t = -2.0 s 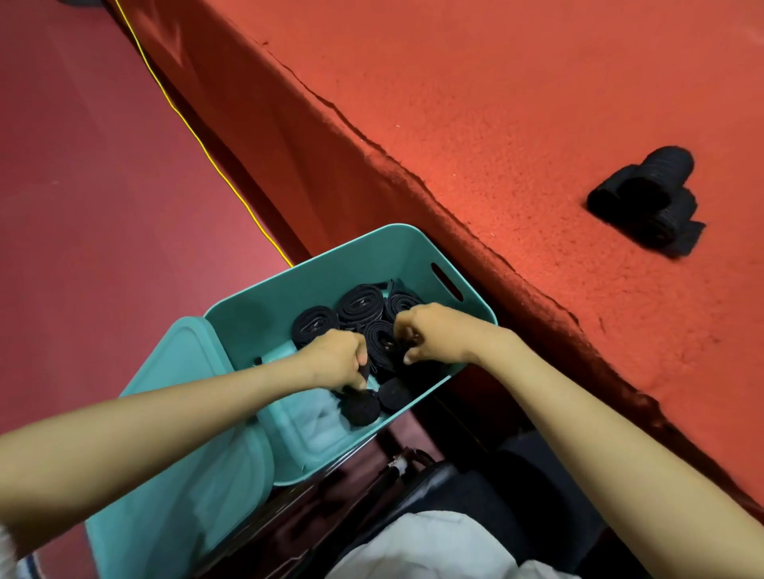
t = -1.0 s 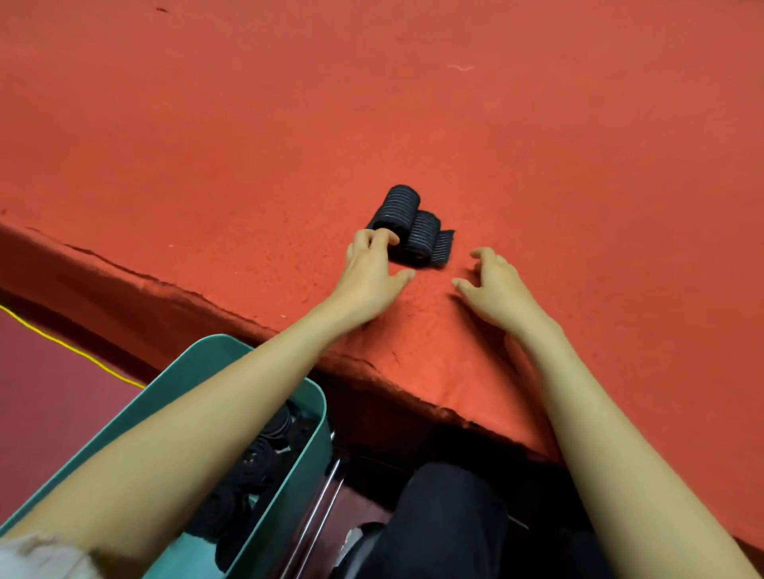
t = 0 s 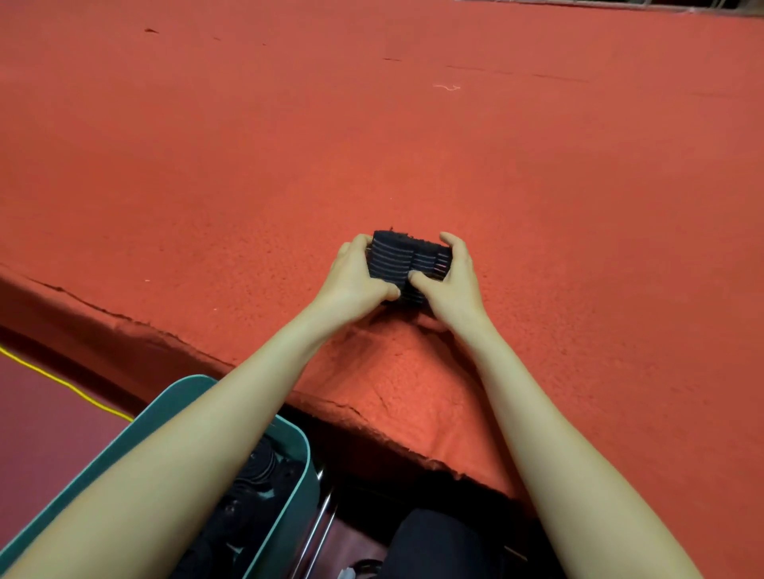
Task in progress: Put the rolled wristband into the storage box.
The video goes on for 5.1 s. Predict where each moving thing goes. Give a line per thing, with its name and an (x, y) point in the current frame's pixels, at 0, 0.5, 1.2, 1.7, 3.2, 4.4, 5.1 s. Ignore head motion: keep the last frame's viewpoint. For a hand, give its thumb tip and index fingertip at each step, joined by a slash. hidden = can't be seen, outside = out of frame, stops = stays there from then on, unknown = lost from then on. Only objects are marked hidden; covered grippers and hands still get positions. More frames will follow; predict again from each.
black rolled wristband: (390, 258) (398, 355) (415, 377) (408, 394) outside outside outside
black rolled wristband: (429, 266) (450, 358) (463, 364) (453, 363) outside outside outside
left hand: (403, 296)/(386, 250) (417, 390)/(405, 334) (424, 411)/(424, 360) (409, 430)/(416, 377) outside outside/(132, 564) (355, 321)/(343, 291)
right hand: (414, 277)/(440, 236) (454, 369)/(472, 312) (462, 387)/(485, 336) (436, 406)/(452, 337) outside (183, 574)/(169, 542) (396, 329)/(402, 293)

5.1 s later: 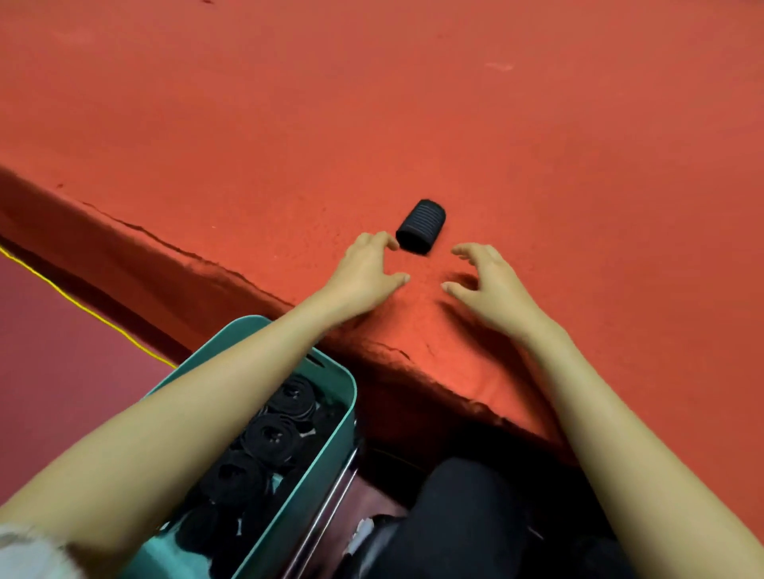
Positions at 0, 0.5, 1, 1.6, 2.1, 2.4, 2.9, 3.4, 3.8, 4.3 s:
black rolled wristband: (420, 226) (423, 227) (398, 248) (198, 413) (135, 530) (142, 547) (145, 536) (151, 516) (164, 517) (158, 521)
left hand: (406, 276)/(395, 248) (417, 225)/(402, 215) (391, 265)/(393, 217) (193, 431)/(174, 384) (105, 499)/(139, 471) (105, 500)/(137, 495) (113, 507)/(136, 486) (104, 519)/(131, 516) (126, 520)/(147, 504) (144, 492)/(149, 476)
right hand: (443, 288)/(451, 255) (434, 227)/(460, 208) (405, 265)/(415, 211) (205, 426)/(186, 377) (143, 521)/(143, 487) (136, 562)/(141, 513) (145, 541)/(160, 491) (163, 513)/(159, 475) (169, 522)/(164, 485) (169, 506)/(173, 462)

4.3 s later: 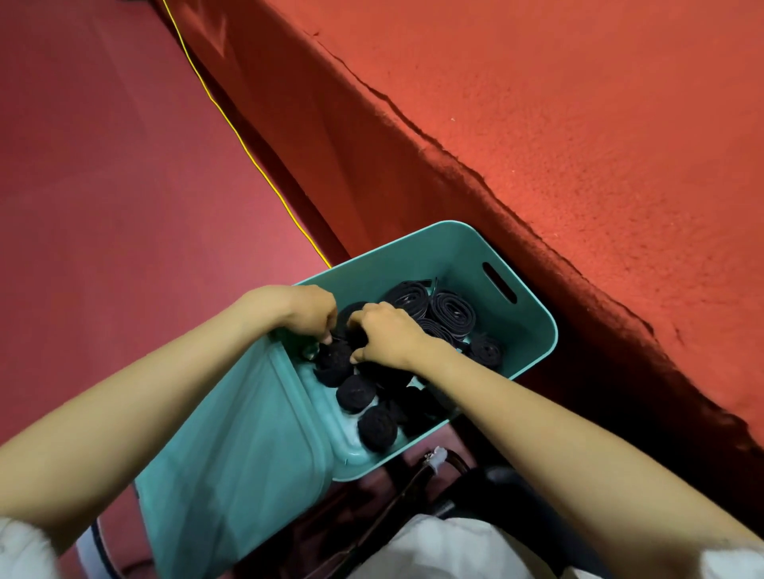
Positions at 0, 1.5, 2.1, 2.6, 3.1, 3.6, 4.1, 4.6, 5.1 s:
teal plastic lid: (235, 460) (361, 389) (409, 346) (412, 343) (409, 344) (391, 359) stops
teal plastic storage box: (414, 346) (414, 346) (414, 346) (414, 346) (415, 426) hidden hidden hidden hidden
left hand: (333, 337)/(332, 326) (355, 285)/(350, 246) (300, 314)/(277, 289) (285, 317)/(285, 292) (286, 298)/(273, 288) (263, 309)/(255, 302) (264, 300)/(254, 300) (266, 300)/(246, 305) (314, 280)/(301, 290)
right hand: (347, 357)/(352, 324) (443, 294)/(435, 256) (512, 266)/(507, 238) (514, 267)/(509, 245) (506, 268)/(498, 233) (492, 277)/(485, 244) (432, 234)/(436, 206) (431, 226)/(438, 200) (463, 259)/(467, 231)

